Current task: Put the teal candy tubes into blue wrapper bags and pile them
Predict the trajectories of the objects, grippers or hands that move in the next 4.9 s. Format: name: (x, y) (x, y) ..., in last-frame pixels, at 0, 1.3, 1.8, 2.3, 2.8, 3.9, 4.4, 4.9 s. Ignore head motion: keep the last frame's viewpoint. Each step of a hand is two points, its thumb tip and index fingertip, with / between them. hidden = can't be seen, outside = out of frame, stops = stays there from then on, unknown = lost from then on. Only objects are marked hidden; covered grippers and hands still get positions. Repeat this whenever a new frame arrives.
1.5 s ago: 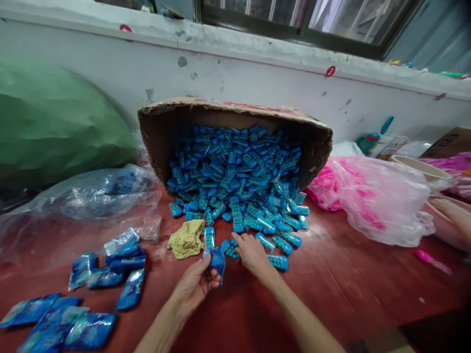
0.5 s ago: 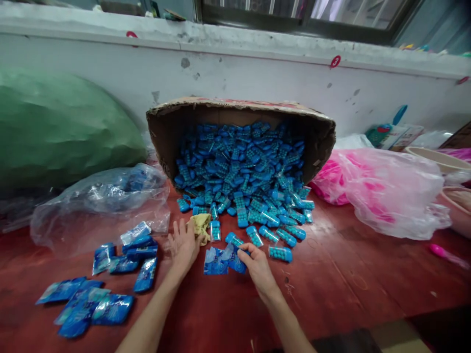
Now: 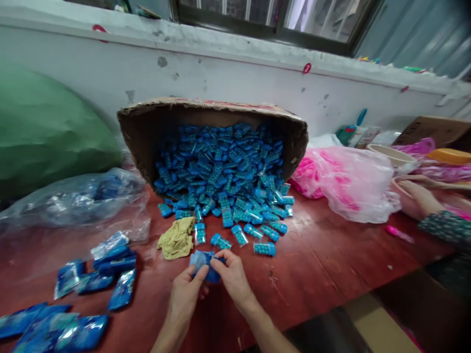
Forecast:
blue wrapper bag: (204, 262) (202, 264) (200, 255) (204, 253) (203, 254) (122, 289) stops
teal candy tube: (221, 242) (221, 255) (209, 256) (206, 255) (205, 257) hidden hidden hidden
left hand: (206, 263)/(204, 263) (197, 259)/(197, 271) (199, 251)/(198, 254) (201, 247)/(203, 251) (203, 250)/(205, 250) (175, 259)/(178, 260) (200, 256)/(199, 260) (201, 249)/(201, 254)
right hand: (213, 259)/(213, 262) (224, 259)/(226, 243) (212, 268)/(216, 248) (212, 258)/(212, 247) (211, 265)/(210, 244) (205, 262)/(204, 256) (204, 255)/(200, 255) (205, 250)/(207, 259)

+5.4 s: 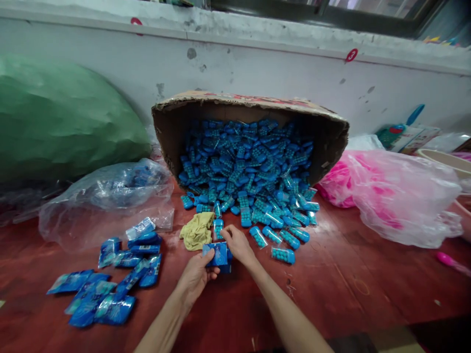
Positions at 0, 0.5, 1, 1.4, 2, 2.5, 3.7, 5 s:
teal candy tube: (218, 228) (236, 232) (239, 246) (242, 250) (240, 256) (240, 255) (232, 264) (238, 261)
left hand: (217, 250)/(217, 254) (213, 251)/(211, 263) (212, 248)/(215, 263) (213, 249)/(214, 259) (213, 247)/(215, 259) (209, 247)/(212, 258) (209, 248)/(212, 256) (215, 249)/(215, 251)
right hand: (222, 230)/(222, 237) (233, 233)/(234, 225) (243, 237)/(244, 239) (246, 244)/(248, 242) (244, 249)/(245, 251) (246, 248)/(247, 250) (238, 255)/(241, 260) (239, 260)/(237, 257)

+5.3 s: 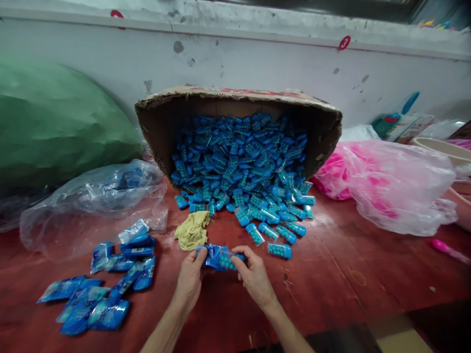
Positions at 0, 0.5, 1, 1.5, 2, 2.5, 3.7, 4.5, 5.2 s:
teal candy tube: (231, 261) (239, 251) (250, 244) (240, 244) (232, 263) (227, 265) (224, 269) (221, 273) (214, 264)
left hand: (209, 248)/(209, 251) (209, 246)/(209, 254) (217, 253)/(218, 254) (210, 251)/(211, 264) (211, 253)/(212, 262) (212, 250)/(215, 252) (226, 264)/(228, 257) (222, 268)/(227, 266) (221, 266)/(227, 264)
right hand: (233, 256)/(232, 254) (244, 249)/(241, 246) (224, 248)/(225, 242) (242, 249)/(239, 238) (233, 271)/(225, 258) (224, 272)/(225, 255) (221, 283)/(223, 256) (226, 285)/(220, 262) (220, 274)/(218, 256)

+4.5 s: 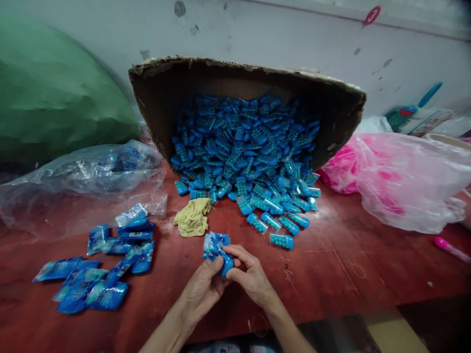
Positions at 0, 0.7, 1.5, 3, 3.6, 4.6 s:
teal candy tube: (224, 262) (216, 252) hidden hidden hidden hidden
blue wrapper bag: hidden hidden (214, 247) (217, 238) (220, 242) (218, 241)
teal candy tube: (257, 223) (257, 223) (257, 223) (257, 223) (253, 220) (240, 239)
left hand: (224, 256)/(229, 254) (223, 254)/(229, 252) (202, 221)/(198, 210) (219, 237)/(218, 237) (215, 232)/(213, 243) (214, 234)/(215, 243)
right hand: (228, 273)/(222, 250) (222, 262)/(220, 244) (221, 226)/(215, 220) (224, 236)/(224, 238) (248, 227)/(248, 218) (243, 237)/(248, 228)

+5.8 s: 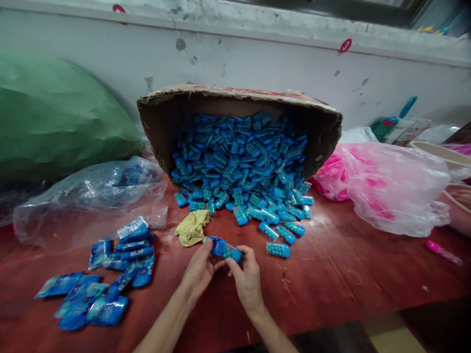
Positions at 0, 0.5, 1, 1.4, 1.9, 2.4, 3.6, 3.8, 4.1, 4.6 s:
blue wrapper bag: (217, 247) (218, 250) (217, 252) (188, 241) (132, 263) stops
teal candy tube: (231, 253) (227, 254) (223, 255) (191, 243) hidden hidden hidden hidden hidden hidden
blue wrapper bag: hidden hidden hidden (215, 256) (213, 256) (214, 258) (220, 250) (221, 246) (222, 252) (221, 251)
pile of filled blue packets: (104, 277) (104, 277) (104, 277) (104, 277) (104, 277) (104, 280) (90, 280) stops
left hand: (215, 241)/(218, 245) (220, 251)/(221, 246) (224, 252)/(226, 250) (180, 240)/(193, 236) (204, 251)/(206, 251) (186, 242)/(181, 227) (222, 244)/(220, 251) stops
right hand: (230, 258)/(236, 251) (234, 255)/(233, 241) (231, 259)/(225, 245) (228, 256)/(226, 242) (221, 250)/(221, 253) (221, 249)/(220, 253) (223, 247)/(221, 254) (225, 245)/(222, 254) (226, 246)/(228, 252) (228, 241)/(229, 258)

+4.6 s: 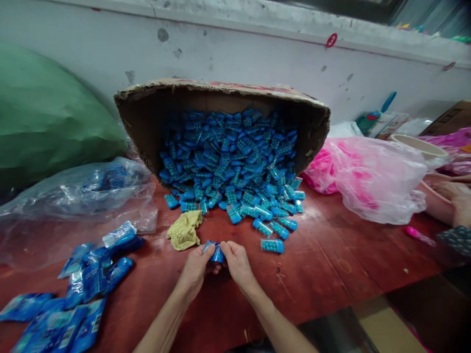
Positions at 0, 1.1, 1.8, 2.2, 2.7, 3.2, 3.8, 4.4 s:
teal candy tube: (272, 246) (272, 246) (272, 246) (272, 246) (272, 246) (269, 243) (260, 245) (247, 247)
left hand: (217, 244)/(217, 254) (210, 249)/(212, 258) (212, 249)/(214, 259) (211, 246)/(211, 257) (216, 237)/(214, 247) (206, 240)/(205, 253) (211, 245)/(212, 255) (211, 246)/(211, 256)
right hand: (221, 242)/(223, 259) (219, 257)/(217, 243) (223, 255)/(220, 240) (223, 249)/(224, 240) (227, 238)/(220, 227) (263, 254)/(257, 246) (227, 242)/(224, 231) (225, 246)/(217, 240)

